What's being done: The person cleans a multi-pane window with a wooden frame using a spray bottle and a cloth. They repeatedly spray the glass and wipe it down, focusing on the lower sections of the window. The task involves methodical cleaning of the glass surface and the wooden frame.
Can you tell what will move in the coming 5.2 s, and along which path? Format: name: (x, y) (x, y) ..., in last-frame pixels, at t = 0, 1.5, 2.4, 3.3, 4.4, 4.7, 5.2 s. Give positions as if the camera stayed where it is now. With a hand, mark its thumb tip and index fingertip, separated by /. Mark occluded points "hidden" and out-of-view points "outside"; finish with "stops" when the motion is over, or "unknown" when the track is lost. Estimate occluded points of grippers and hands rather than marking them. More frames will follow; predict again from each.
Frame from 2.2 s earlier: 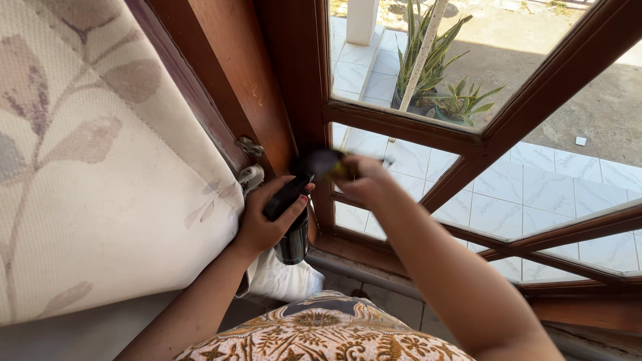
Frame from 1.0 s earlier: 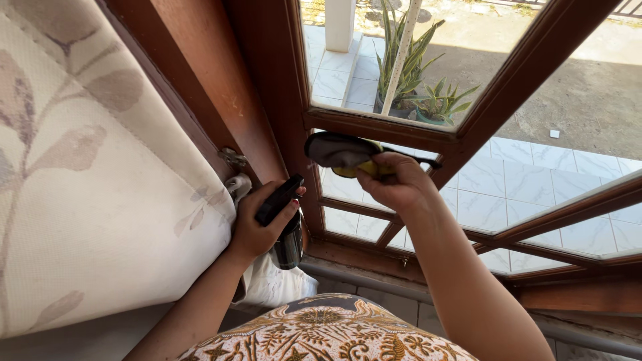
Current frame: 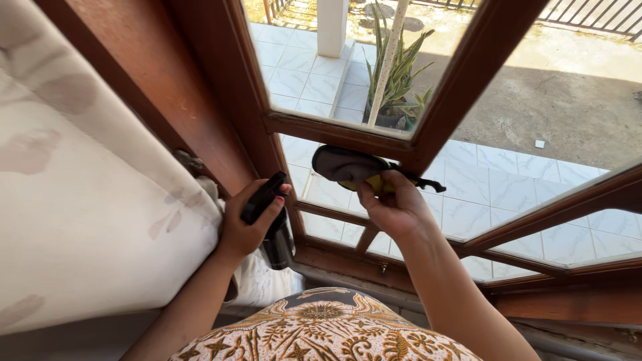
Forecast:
black spray bottle: (274, 225) (274, 230) (393, 238) (413, 238) (430, 228) (431, 236) (420, 243)
yellow and dark gray cloth: (357, 169) (348, 160) (434, 234) (489, 177) (493, 179) (467, 192) (483, 184)
left hand: (280, 200)/(283, 189) (282, 205)/(284, 190) (420, 215)/(417, 204) (429, 215)/(430, 204) (445, 205)/(445, 194) (446, 212)/(447, 203) (438, 219)/(438, 209)
right hand: (386, 174)/(378, 175) (374, 161)/(371, 164) (439, 231)/(432, 229) (507, 184)/(505, 184) (511, 184)/(530, 176) (483, 189)/(481, 191) (506, 176)/(515, 178)

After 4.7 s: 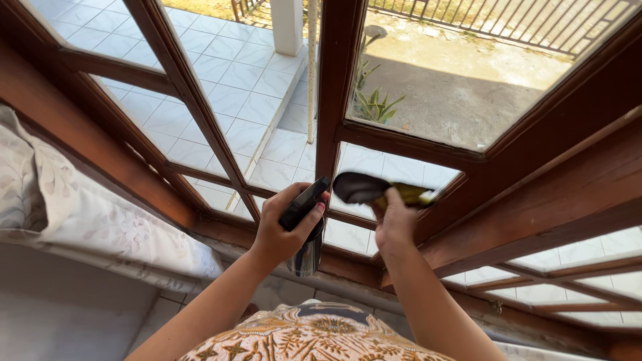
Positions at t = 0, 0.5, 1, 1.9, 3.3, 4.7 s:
black spray bottle: (306, 228) (297, 234) (259, 240) (259, 232) (255, 231) (279, 223)
yellow and dark gray cloth: (376, 192) (392, 185) (384, 189) (384, 181) (391, 194) (418, 173)
left hand: (322, 206)/(324, 197) (314, 211)/(317, 202) (277, 219)/(280, 206) (277, 212)/(281, 197) (274, 214)/(277, 199) (294, 205)/(300, 191)
right hand: (389, 189)/(389, 191) (410, 178)/(421, 181) (397, 186)/(399, 186) (399, 173)/(405, 177) (395, 197)/(396, 191) (429, 174)/(455, 174)

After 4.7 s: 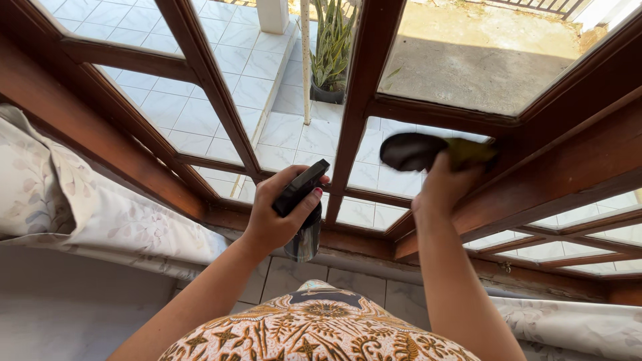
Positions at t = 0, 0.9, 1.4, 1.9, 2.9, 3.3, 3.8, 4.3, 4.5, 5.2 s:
black spray bottle: (303, 211) (303, 210) (303, 213) (299, 214) (287, 204) (288, 207) (289, 207) (290, 211) (290, 207) (286, 207)
yellow and dark gray cloth: (431, 151) (378, 133) (366, 154) (347, 169) (422, 151) (435, 160) (409, 186) (395, 197) (418, 158) (377, 159)
left hand: (318, 192)/(322, 177) (316, 192)/(319, 177) (316, 194)/(320, 180) (314, 196)/(314, 182) (305, 191)/(310, 176) (305, 193)/(311, 178) (305, 193)/(311, 179) (306, 197)/(313, 183) (307, 194)/(312, 181) (304, 192)/(309, 179)
right hand: (444, 152)/(469, 151) (377, 143)/(385, 134) (364, 158)/(368, 153) (349, 178)/(350, 171) (415, 155)/(428, 144) (442, 169)/(456, 154) (408, 184)/(429, 180) (396, 194)/(418, 188) (416, 163)/(438, 157) (373, 164)/(383, 154)

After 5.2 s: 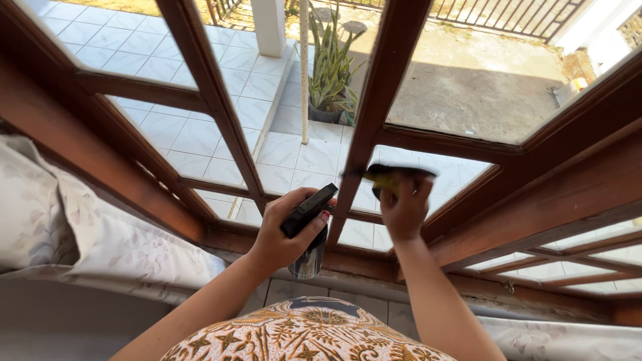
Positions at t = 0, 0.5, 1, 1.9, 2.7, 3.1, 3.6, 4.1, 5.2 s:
black spray bottle: (308, 230) (301, 225) (306, 222) (315, 227) (320, 228) (322, 229) (323, 227) (328, 228) (328, 227)
yellow and dark gray cloth: (389, 178) (384, 169) (369, 174) (356, 213) (360, 184) (365, 174) (364, 191) (412, 178) (407, 180)
left hand: (324, 215)/(329, 202) (317, 208)/(319, 192) (320, 204)/(324, 189) (330, 210)/(332, 195) (335, 212)/(339, 199) (339, 211)/(342, 197) (339, 211)/(344, 197) (344, 213)/(348, 199) (346, 210)/(348, 195)
right hand: (385, 184)/(395, 174) (387, 179)/(391, 169) (375, 186)/(372, 174) (362, 216)/(357, 210) (372, 192)/(367, 176) (383, 183)/(379, 169) (374, 197)/(371, 185) (425, 187)/(429, 167) (420, 187)/(422, 168)

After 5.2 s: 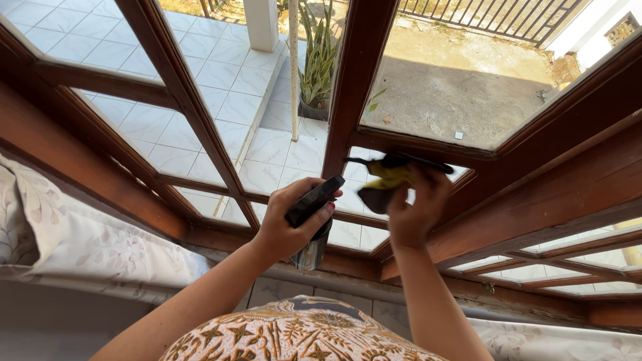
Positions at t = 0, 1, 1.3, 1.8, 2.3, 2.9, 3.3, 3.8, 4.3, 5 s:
black spray bottle: (312, 223) (307, 224) (307, 225) (304, 226) (305, 227) (306, 225) (305, 223) (300, 221) (283, 224) (276, 228)
yellow and dark gray cloth: (393, 178) (388, 180) (342, 170) (395, 207) (394, 196) (389, 201) (413, 178) (389, 174) (363, 164) (350, 188)
left hand: (330, 206)/(333, 191) (325, 206)/(329, 193) (324, 207)/(327, 194) (321, 209)/(325, 196) (322, 209)/(325, 196) (322, 207)/(327, 194) (322, 206)/(325, 190) (316, 205)/(320, 191) (298, 207)/(301, 194) (293, 214)/(297, 198)
right hand: (406, 185)/(408, 166) (403, 186)/(404, 167) (358, 180)/(353, 162) (407, 213)/(419, 200) (404, 202)/(420, 191) (396, 202)/(413, 194) (425, 185)/(444, 180) (394, 182)/(411, 171) (371, 176)/(384, 164) (359, 191)/(366, 180)

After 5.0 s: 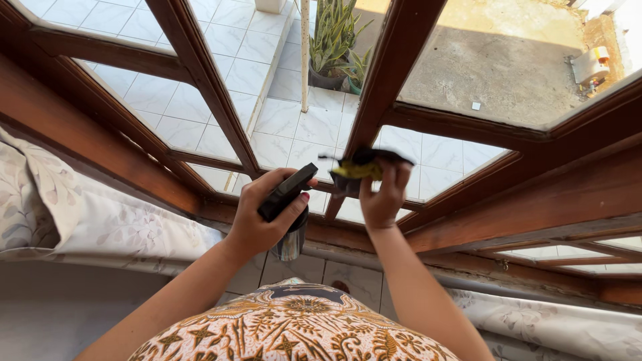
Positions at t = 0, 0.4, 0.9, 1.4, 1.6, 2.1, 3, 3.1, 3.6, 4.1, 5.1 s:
black spray bottle: (287, 212) (280, 213) (262, 217) (253, 218) (245, 217) (247, 216) (255, 210) (258, 207) (267, 205) (259, 207) (202, 273)
yellow and dark gray cloth: (361, 168) (357, 195) (372, 192) (376, 192) (421, 206) (453, 168) (458, 172) (468, 165) (478, 155) (455, 161) (354, 215)
left hand: (304, 197)/(309, 180) (297, 197)/(302, 182) (280, 201)/(283, 183) (271, 202)/(275, 187) (262, 203)/(267, 187) (267, 203)/(271, 186) (274, 195)/(277, 178) (276, 192)/(281, 176) (284, 189)/(290, 172) (278, 190)/(281, 174) (217, 257)/(221, 243)
right hand: (371, 171)/(379, 161) (366, 201)/(380, 188) (377, 200)/(394, 193) (378, 197)/(394, 191) (429, 206)/(436, 199) (462, 165)/(493, 169) (466, 172)/(491, 171) (474, 168)/(507, 163) (484, 159)/(526, 159) (457, 162)/(499, 164) (359, 210)/(370, 197)

